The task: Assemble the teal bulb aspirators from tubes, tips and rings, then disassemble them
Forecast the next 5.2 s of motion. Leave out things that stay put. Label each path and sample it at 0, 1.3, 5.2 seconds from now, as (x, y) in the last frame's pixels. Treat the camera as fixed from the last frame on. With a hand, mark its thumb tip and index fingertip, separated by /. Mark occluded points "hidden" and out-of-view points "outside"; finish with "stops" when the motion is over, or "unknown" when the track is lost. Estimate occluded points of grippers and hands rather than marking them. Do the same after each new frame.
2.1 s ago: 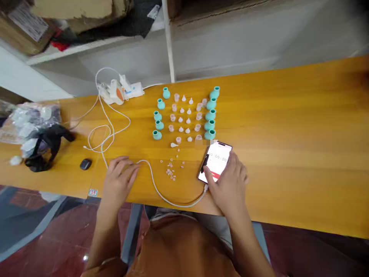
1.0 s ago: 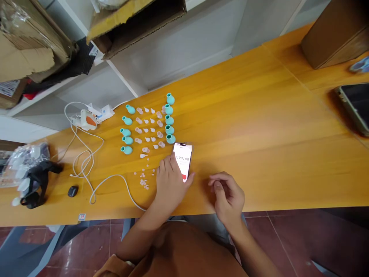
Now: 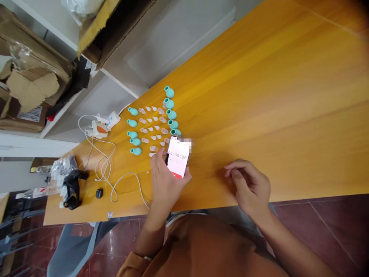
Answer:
smartphone: (178, 157) (124, 170) (121, 172)
left hand: (182, 168)/(164, 148) (134, 172)/(120, 168) unknown
right hand: (233, 168)/(225, 169) (218, 169)/(218, 169) unknown

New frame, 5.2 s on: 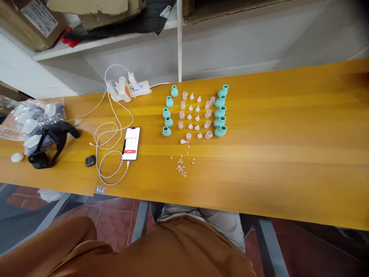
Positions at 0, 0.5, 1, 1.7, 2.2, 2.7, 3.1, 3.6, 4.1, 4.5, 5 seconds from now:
white aspirator tip: (183, 142) (183, 142) (183, 142) (182, 142) (184, 145) (190, 151) (191, 149) (190, 150) (201, 141) (200, 142) (198, 145)

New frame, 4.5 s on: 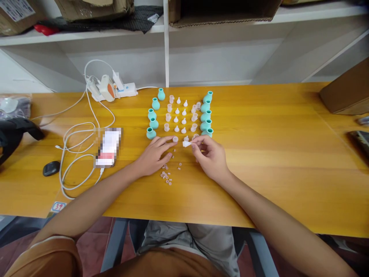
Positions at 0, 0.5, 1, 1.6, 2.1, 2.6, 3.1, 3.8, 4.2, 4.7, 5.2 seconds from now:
white aspirator tip: (186, 144) (184, 148) (183, 151) (185, 149) (182, 151) (179, 156) (178, 158) (177, 158) (177, 159) (184, 151) (186, 151)
small clear ring: (175, 151) (175, 151) (175, 151) (173, 150) (172, 152) (176, 158) (175, 160) (175, 160) (175, 161) hidden hidden
left hand: (170, 153)/(179, 144) (168, 153)/(176, 145) (170, 155)/(176, 150) (171, 154)/(174, 149) (172, 153)/(172, 154) (175, 160)/(176, 159) (176, 161)/(176, 161) (176, 162)/(176, 161) (177, 163)/(176, 162) (168, 151)/(172, 151) (167, 152)/(176, 146)
right hand: (192, 145)/(191, 146) (191, 150)/(189, 149) (188, 150)/(190, 152) (187, 147)/(191, 148) (185, 148)/(187, 150) (183, 153)/(182, 156) (182, 154)/(182, 157) (182, 155)/(181, 158) (182, 155)/(182, 158) (186, 150)/(189, 151) (194, 156)/(192, 156)

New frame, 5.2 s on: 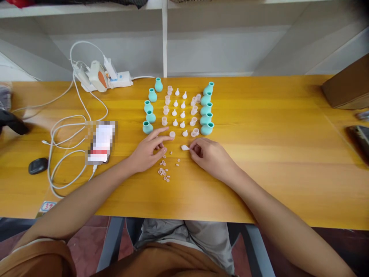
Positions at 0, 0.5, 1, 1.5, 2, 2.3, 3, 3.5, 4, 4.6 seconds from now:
white aspirator tip: (184, 147) (189, 157) stops
clear plastic tube: (172, 135) (172, 135) (172, 143) (190, 142) (190, 141) (189, 143) (181, 152) stops
left hand: (165, 148)/(174, 141) (166, 147)/(177, 140) (171, 153)/(177, 151) (169, 154)/(176, 145) (170, 153)/(172, 153) (170, 152)/(170, 151) (173, 158)/(170, 156) (176, 161)/(173, 158) stops
right hand: (193, 152)/(191, 152) (204, 139)/(197, 136) (182, 152)/(181, 146) (185, 148)/(189, 145) (187, 145)/(191, 144) (186, 147)/(190, 146) (178, 156)/(180, 155) stops

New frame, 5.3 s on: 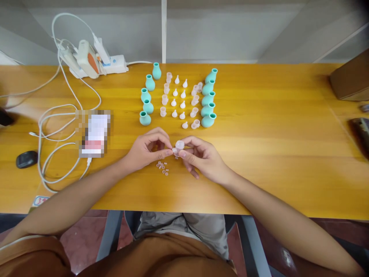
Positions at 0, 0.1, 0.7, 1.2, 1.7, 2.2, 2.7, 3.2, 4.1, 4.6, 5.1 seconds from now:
white aspirator tip: (193, 153) (193, 153) (193, 153) (193, 153) (193, 153) (190, 153) (182, 146) (185, 145) (181, 148) (180, 150) (180, 152)
clear plastic tube: (179, 147) (179, 147) (177, 150) (177, 150) (170, 147) (171, 146) (172, 146) (174, 147) (168, 146) (170, 151) (171, 153)
left hand: (174, 153)/(171, 151) (174, 152)/(171, 151) (173, 155)/(172, 147) (175, 164)/(174, 148) (168, 153)/(168, 147) (167, 151)/(168, 146) (167, 151)/(169, 147) (171, 152)/(171, 147) (172, 151)/(170, 144) (174, 154)/(171, 149) (177, 156)/(173, 153)
right hand: (178, 153)/(178, 149) (178, 153)/(178, 149) (177, 157)/(176, 152) (176, 158)/(175, 152) (206, 130)/(210, 134) (194, 153)/(190, 154) (185, 150)/(184, 148) (189, 150)/(187, 148) (185, 153)/(182, 150) (188, 154)/(184, 153) (189, 155)/(185, 156)

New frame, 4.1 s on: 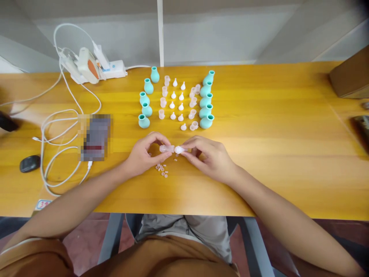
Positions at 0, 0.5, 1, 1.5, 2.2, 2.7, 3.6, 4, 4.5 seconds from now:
white aspirator tip: (179, 150) (178, 152) (179, 154) (178, 155) (176, 157) (177, 153) (195, 141) (189, 143) (190, 142)
clear plastic tube: (167, 148) (169, 153) (170, 155) (170, 155) (169, 157) (168, 152) (184, 141) (179, 142) (180, 142)
teal rubber bulb: (144, 122) (144, 122) (144, 122) (144, 122) (144, 122) (144, 122) (144, 122) (144, 122) (150, 131)
left hand: (171, 154)/(168, 146) (173, 157)/(170, 152) (175, 159)/(171, 155) (176, 160)/(172, 155) (176, 161)/(173, 159) (173, 156)/(171, 150) (165, 146)/(163, 147) (169, 147)/(164, 145) (155, 131)/(153, 126)
right hand: (184, 155)/(181, 152) (186, 156)/(182, 155) (187, 157)/(184, 158) (186, 158)/(181, 157) (182, 160)/(181, 161) (180, 157)/(183, 155) (198, 137)/(208, 152) (193, 138)/(204, 153) (194, 138)/(206, 152)

